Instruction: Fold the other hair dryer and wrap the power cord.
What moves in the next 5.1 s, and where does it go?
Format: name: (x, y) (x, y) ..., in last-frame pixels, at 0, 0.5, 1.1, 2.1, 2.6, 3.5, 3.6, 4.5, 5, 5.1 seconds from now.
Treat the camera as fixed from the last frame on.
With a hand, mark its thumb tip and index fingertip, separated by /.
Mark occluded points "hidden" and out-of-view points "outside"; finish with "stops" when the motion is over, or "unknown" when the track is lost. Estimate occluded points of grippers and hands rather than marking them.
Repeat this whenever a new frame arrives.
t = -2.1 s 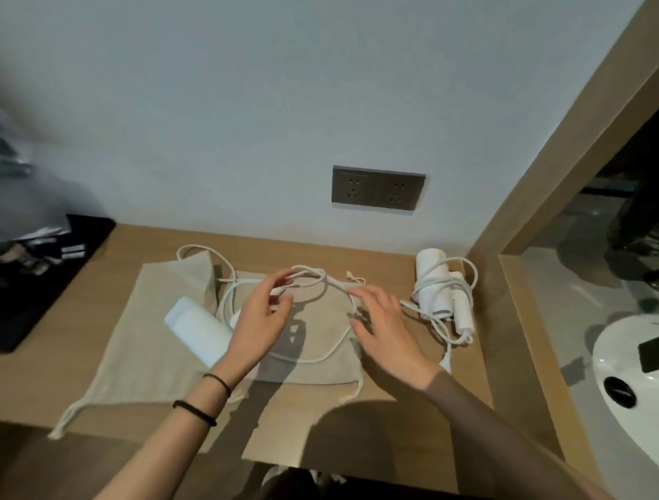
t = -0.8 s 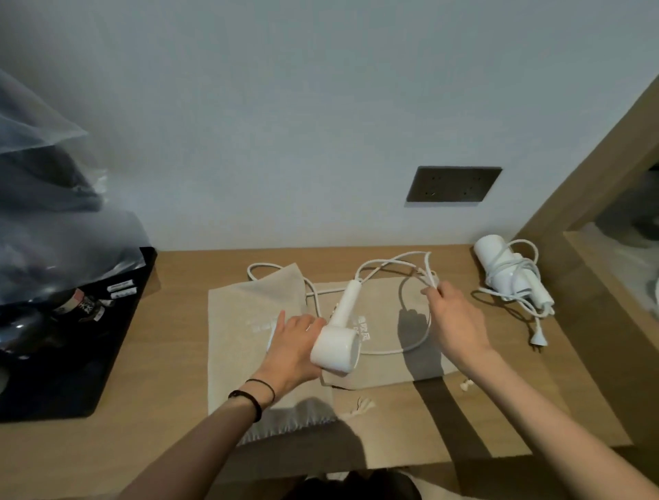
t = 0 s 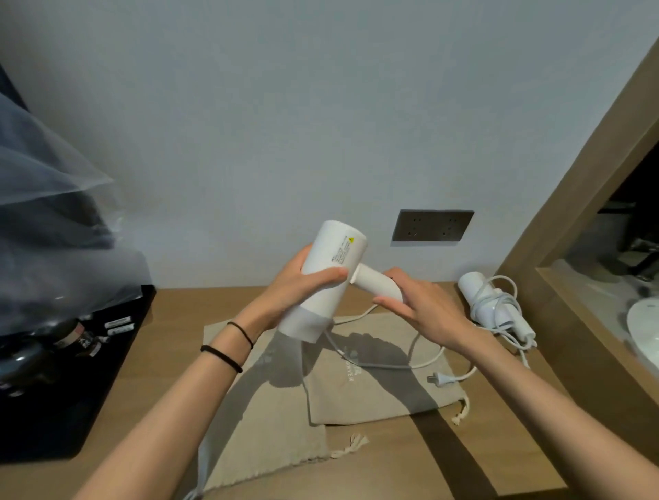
white folding hair dryer with cord: (329, 280) (323, 291) (352, 275) (352, 336) (341, 310) (350, 292) (350, 289) (361, 276) (377, 344) (377, 344)
left hand: (349, 275)/(342, 253) (340, 278)/(325, 234) (361, 254)/(320, 220) (375, 330)/(375, 258) (352, 288)/(312, 261) (331, 271)/(322, 260) (329, 261)/(321, 262) (326, 260)/(328, 249) (357, 315)/(360, 290) (362, 320)/(363, 294)
right hand: (374, 298)/(380, 283) (367, 298)/(365, 278) (376, 266)/(373, 254) (392, 310)/(404, 324) (375, 287)/(364, 292) (362, 333)/(355, 280) (363, 328)/(356, 277) (394, 314)/(391, 330) (394, 304)/(407, 314) (393, 302)/(404, 314)

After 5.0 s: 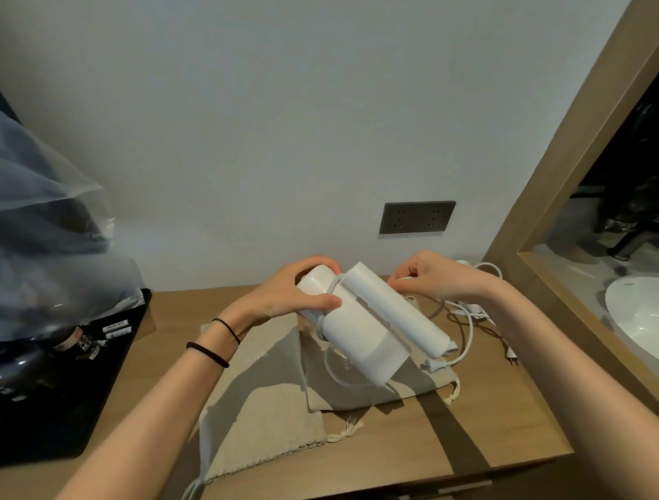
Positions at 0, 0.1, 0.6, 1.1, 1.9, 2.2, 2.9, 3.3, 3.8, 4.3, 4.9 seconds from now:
white folding hair dryer with cord: (358, 323) (359, 323) (347, 285) (337, 248) (340, 296) (356, 334) (344, 296) (317, 246) (333, 241) (343, 278) (349, 313)
left hand: (340, 299)/(344, 277) (345, 303)/(347, 280) (344, 281)/(329, 259) (317, 247)/(300, 240) (304, 283)/(316, 257) (333, 315)/(337, 288) (341, 294)/(330, 266) (311, 240)/(291, 229) (311, 238)/(300, 232) (310, 260)/(323, 235) (344, 304)/(350, 274)
right hand: (377, 289)/(391, 299) (375, 286)/(387, 298) (383, 247)/(368, 267) (347, 280)/(324, 275) (382, 297)/(388, 297) (380, 295)/(383, 307) (377, 260)/(378, 284) (337, 269)/(340, 291) (335, 273)/(341, 299) (376, 297)/(366, 288) (380, 259)/(378, 280)

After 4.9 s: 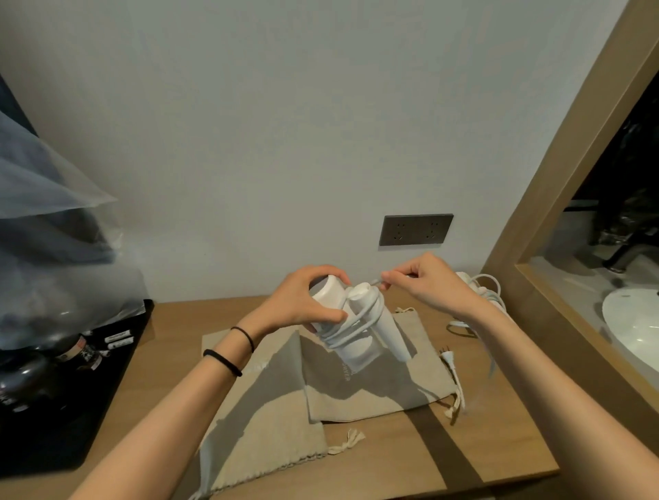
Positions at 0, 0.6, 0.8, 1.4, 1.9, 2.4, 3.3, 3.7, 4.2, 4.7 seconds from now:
white folding hair dryer with cord: (350, 323) (343, 295) (336, 280) (340, 267) (338, 305) (352, 351) (324, 374) stops
left hand: (345, 313)/(352, 284) (332, 284)/(322, 269) (326, 274)/(316, 262) (315, 266)/(307, 255) (307, 296)/(321, 267) (340, 331)/(347, 304) (313, 362)/(303, 358) (302, 351)/(294, 355) (307, 350)/(295, 336) (318, 346)/(307, 329)
right hand: (380, 270)/(379, 290) (376, 265)/(362, 276) (365, 277)/(354, 296) (349, 287)/(344, 317) (383, 326)/(407, 328) (378, 276)/(406, 299) (346, 357)/(342, 358) (335, 374)/(327, 349) (338, 386)/(327, 343) (332, 388)/(326, 346)

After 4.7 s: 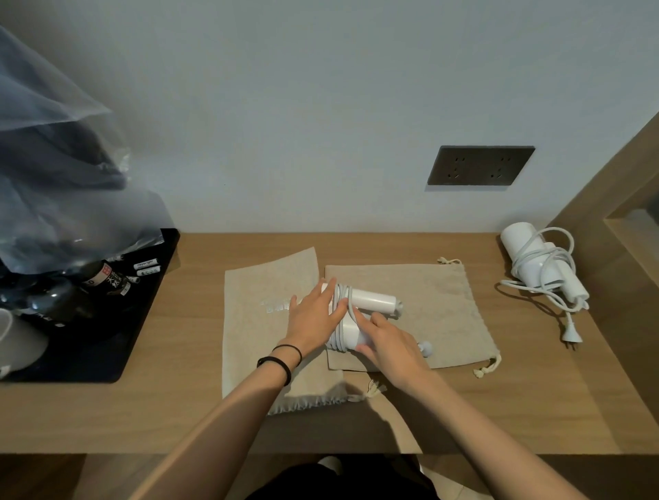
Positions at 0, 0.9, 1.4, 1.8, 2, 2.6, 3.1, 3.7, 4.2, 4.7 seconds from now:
white folding hair dryer with cord: (345, 322) (342, 318) (330, 319) (323, 319) (317, 322) (319, 315) (336, 327) (335, 337) (340, 346) (341, 345)
left hand: (344, 297)/(333, 276) (340, 300)/(338, 310) (374, 320)/(364, 319) (366, 325)/(351, 332) (354, 328)/(355, 315) (324, 295)/(315, 316) (323, 273)/(338, 274) (340, 291)/(346, 286) (344, 305)/(354, 297) (350, 304)/(358, 293)
right hand: (356, 341)/(353, 298) (399, 325)/(396, 327) (391, 324)/(384, 312) (393, 321)/(401, 304) (384, 315)/(376, 307) (365, 283)/(363, 295) (365, 261)/(360, 278) (356, 291)/(363, 283) (371, 312)/(364, 295) (375, 307)/(371, 288)

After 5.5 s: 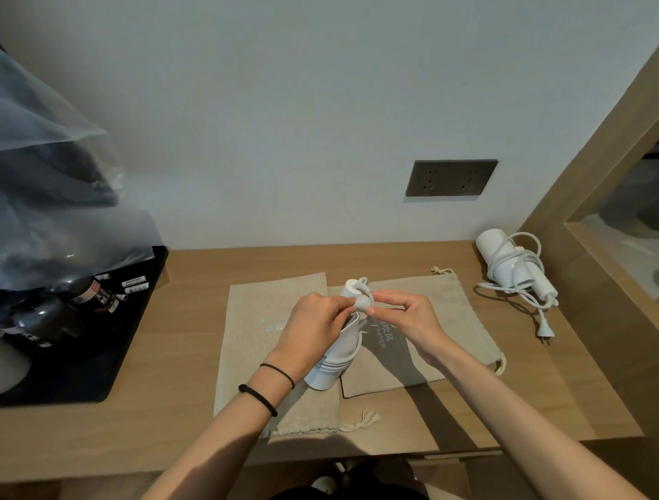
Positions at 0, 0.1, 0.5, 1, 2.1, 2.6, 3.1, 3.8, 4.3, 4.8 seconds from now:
white folding hair dryer with cord: (336, 346) (334, 346) (337, 346) (342, 347) (344, 349) (331, 350) (315, 353) stops
left hand: (354, 306)/(358, 297) (354, 305)/(358, 296) (364, 304)/(357, 300) (368, 304)/(358, 308) (374, 307)/(371, 302) (341, 316)/(345, 308) (327, 322)/(335, 319) (331, 326)/(340, 291) (344, 326)/(340, 297) (336, 327)/(342, 297)
right hand: (368, 312)/(365, 294) (368, 312)/(366, 295) (369, 311)/(372, 307) (373, 310)/(382, 306) (383, 311)/(384, 307) (365, 330)/(364, 282) (337, 336)/(328, 295) (346, 325)/(337, 302) (366, 290)/(363, 291) (407, 271)/(401, 275)

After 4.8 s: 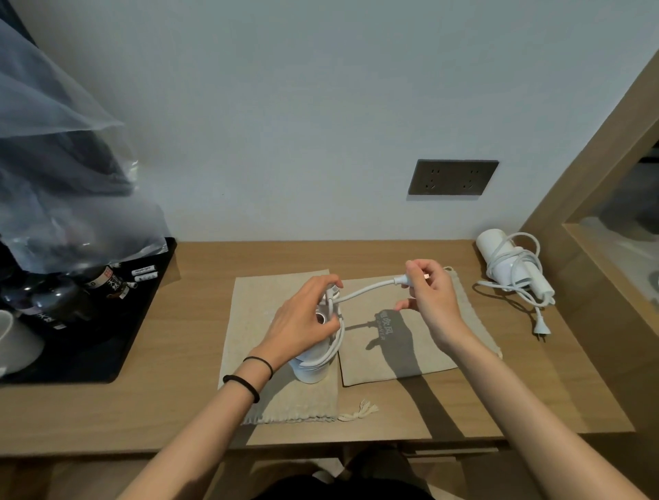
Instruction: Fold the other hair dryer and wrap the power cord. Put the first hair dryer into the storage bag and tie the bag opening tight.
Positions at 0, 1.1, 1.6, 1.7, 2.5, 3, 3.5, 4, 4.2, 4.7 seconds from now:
white folding hair dryer with cord: (316, 340) (307, 316) (307, 316) (306, 315) (413, 262) (446, 258) stops
left hand: (338, 315)/(345, 286) (314, 328)/(288, 295) (314, 321)/(287, 293) (316, 321)/(287, 294) (423, 272)/(394, 245) (459, 266)/(430, 241) (441, 255)/(430, 238) (335, 305)/(328, 281) (284, 339)/(274, 313) (239, 356)/(233, 333)
right hand: (408, 262)/(402, 266) (328, 308)/(326, 317) (336, 330)/(330, 302) (331, 320)/(326, 299) (443, 256)/(438, 248) (474, 257)/(469, 252) (470, 260)/(472, 251) (391, 291)/(379, 283) (346, 328)/(339, 321) (322, 341)/(311, 309)

